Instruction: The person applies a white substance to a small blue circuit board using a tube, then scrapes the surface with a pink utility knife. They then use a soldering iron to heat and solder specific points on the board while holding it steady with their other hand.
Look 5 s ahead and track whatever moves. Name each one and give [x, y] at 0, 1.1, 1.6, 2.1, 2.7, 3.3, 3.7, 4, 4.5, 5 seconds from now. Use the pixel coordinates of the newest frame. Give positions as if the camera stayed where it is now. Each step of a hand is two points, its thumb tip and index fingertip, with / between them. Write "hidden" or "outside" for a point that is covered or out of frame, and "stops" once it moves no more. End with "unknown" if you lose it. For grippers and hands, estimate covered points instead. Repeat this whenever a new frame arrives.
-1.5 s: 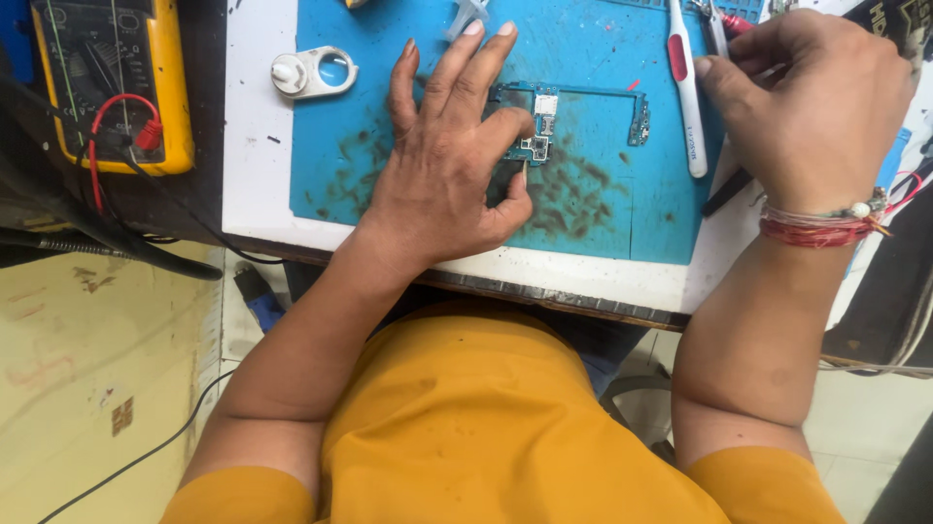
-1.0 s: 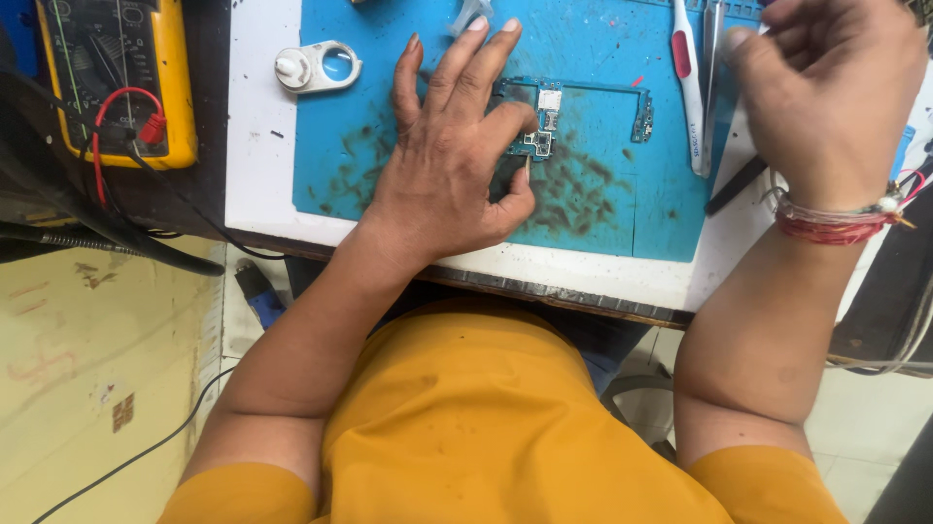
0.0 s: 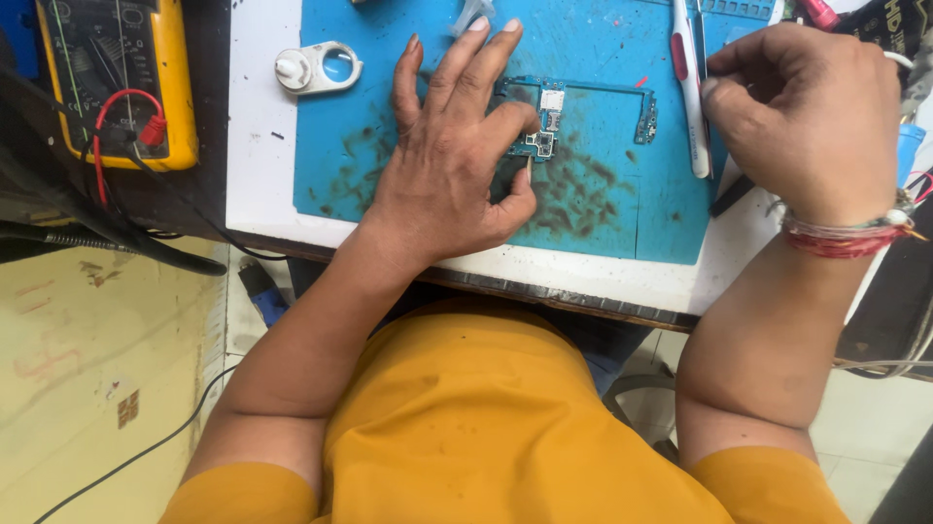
pink utility knife: hidden [796, 164] [800, 157] [818, 124] [853, 56] [677, 126] [667, 129] stops
right hand: [734, 86]/[729, 72] [795, 179]/[815, 170] [801, 172]/[822, 165] unknown

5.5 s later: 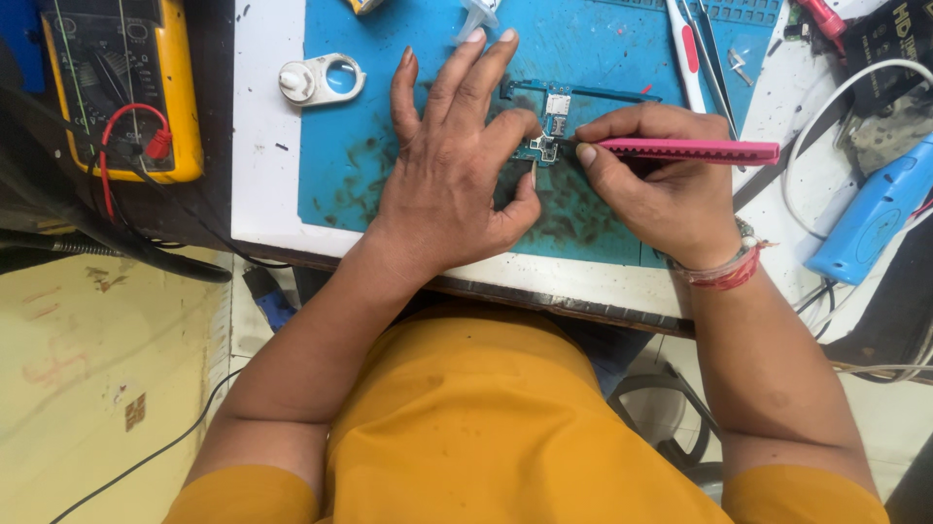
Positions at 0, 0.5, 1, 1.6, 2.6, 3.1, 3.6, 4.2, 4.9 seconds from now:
small blue circuit board: [553, 128] [544, 127] [538, 136] [537, 136] [531, 148] [536, 143] [543, 147] stops
left hand: [524, 182]/[525, 138] [528, 178]/[516, 134] [532, 180]/[525, 132] [533, 178]/[525, 132] [532, 178]/[507, 148] [529, 181]/[510, 148] [538, 194]/[521, 150] stops
right hand: [585, 150]/[587, 137] [596, 135]/[606, 115] [589, 142]/[594, 130] [580, 149]/[588, 138] [589, 135]/[598, 125] [592, 134]/[599, 127] [590, 138]/[599, 130] stops

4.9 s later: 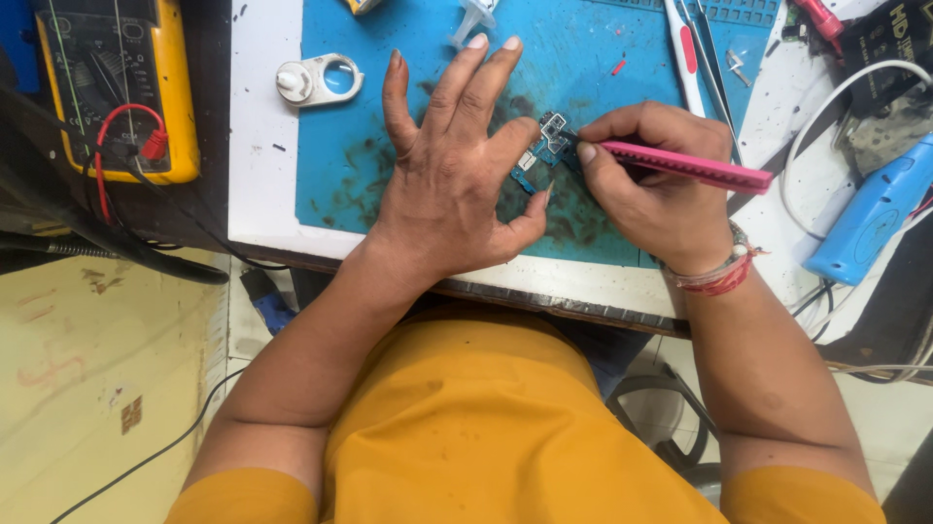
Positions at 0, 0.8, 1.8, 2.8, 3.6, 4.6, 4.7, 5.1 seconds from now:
small blue circuit board: [542, 147] [539, 127] [546, 144] stops
pink utility knife: [666, 162] [682, 144] [655, 161] [661, 162] [652, 168] [640, 119] [676, 113] [618, 151]
left hand: [536, 193]/[522, 145] [535, 187]/[519, 92] [542, 196]/[523, 121] stops
right hand: [590, 142]/[592, 132] [600, 118]/[615, 109] [574, 139]/[582, 131] [575, 143]/[581, 131] [570, 148]/[575, 135] [639, 143]/[673, 39] [652, 126]/[678, 45] [581, 128]/[581, 120]

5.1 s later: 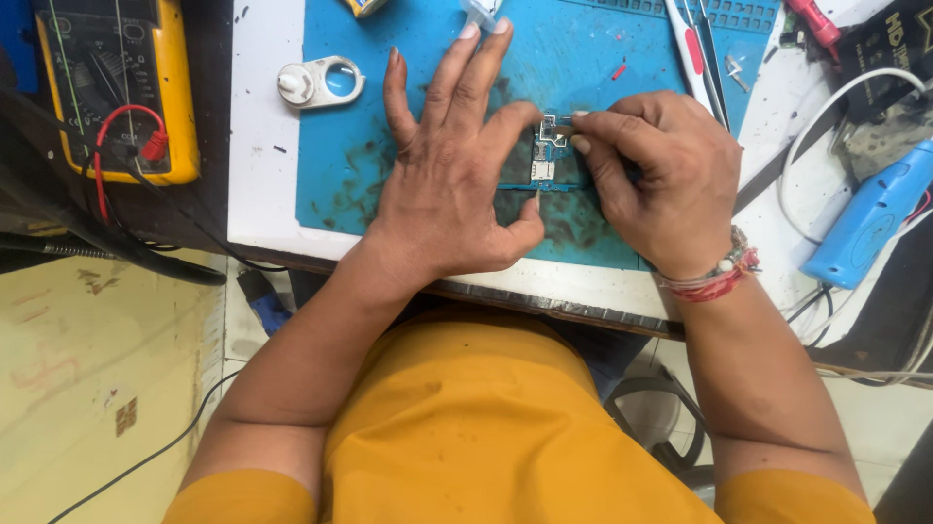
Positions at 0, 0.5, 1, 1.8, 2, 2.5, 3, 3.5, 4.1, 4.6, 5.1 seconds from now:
pink utility knife: [621, 154] [616, 156] [616, 157] [617, 157] [615, 157] [617, 157] [632, 132] [649, 106] hidden hidden [650, 146]
left hand: [526, 205]/[527, 125] [528, 200]/[528, 128] [529, 201]/[525, 128] [526, 202]/[527, 127] [526, 201]/[528, 129] [528, 200]/[529, 128] [542, 197]/[543, 139] [557, 181]/[499, 184] [561, 198]/[535, 117] stops
right hand: [584, 131]/[584, 122] [587, 135]/[577, 128] [584, 131]/[575, 126] [588, 132]/[580, 132] [586, 132]/[582, 130] [587, 132]/[586, 127] [593, 139]/[592, 135] [641, 108]/[629, 103] [616, 124]/[598, 117] [595, 136]/[586, 131] [579, 137]/[572, 134]

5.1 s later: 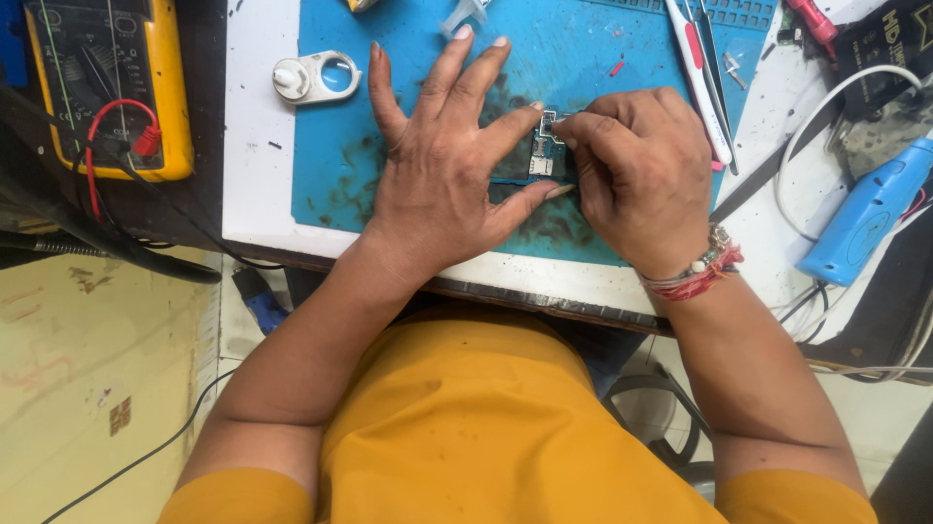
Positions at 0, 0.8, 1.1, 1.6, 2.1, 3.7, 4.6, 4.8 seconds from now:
pink utility knife: [649, 143] [649, 145] [651, 147] [654, 149] [657, 83] [681, 125] [649, 119] [650, 122]
left hand: [557, 193]/[536, 114] [559, 192]/[535, 114] [557, 192]/[536, 115] [558, 191]/[534, 117] [551, 190]/[528, 123] [462, 24]/[448, 16] [458, 54]/[475, 73] [458, 54]/[474, 73]
right hand: [578, 134]/[571, 131] [574, 132]/[573, 133] [578, 131]/[578, 133] [578, 134]/[579, 135] [659, 95]/[648, 71] [682, 122]/[687, 120] [628, 106]/[629, 78] [624, 106]/[628, 75]

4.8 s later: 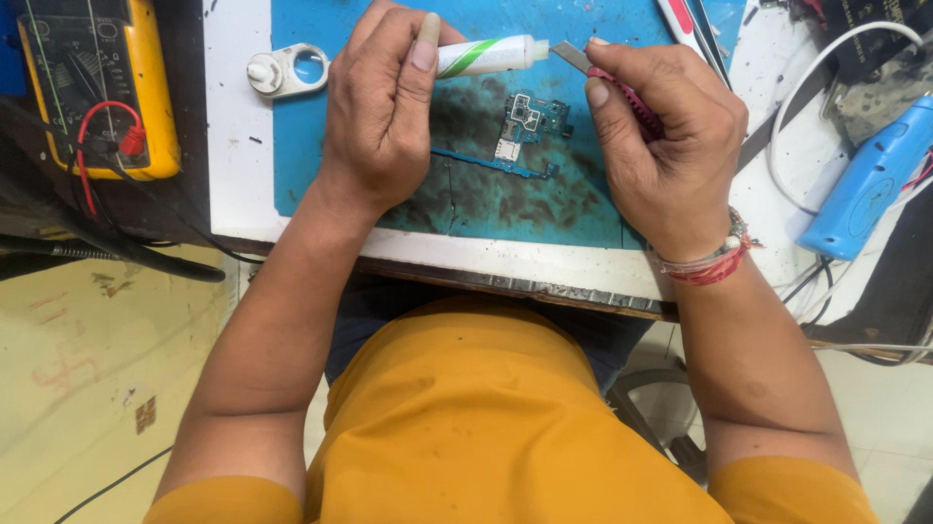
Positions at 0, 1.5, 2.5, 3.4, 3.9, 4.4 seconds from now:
pink utility knife: [627, 96] [602, 124] [598, 124] [591, 133] [595, 133] [585, 133]
left hand: [423, 37]/[445, 56] [532, 183]/[509, 120] [536, 185]/[501, 102] stops
right hand: [599, 81]/[600, 48] [584, 124]/[573, 106] [588, 126]/[577, 119] [577, 131]/[564, 120] [579, 130]/[569, 123] [570, 129]/[559, 122]

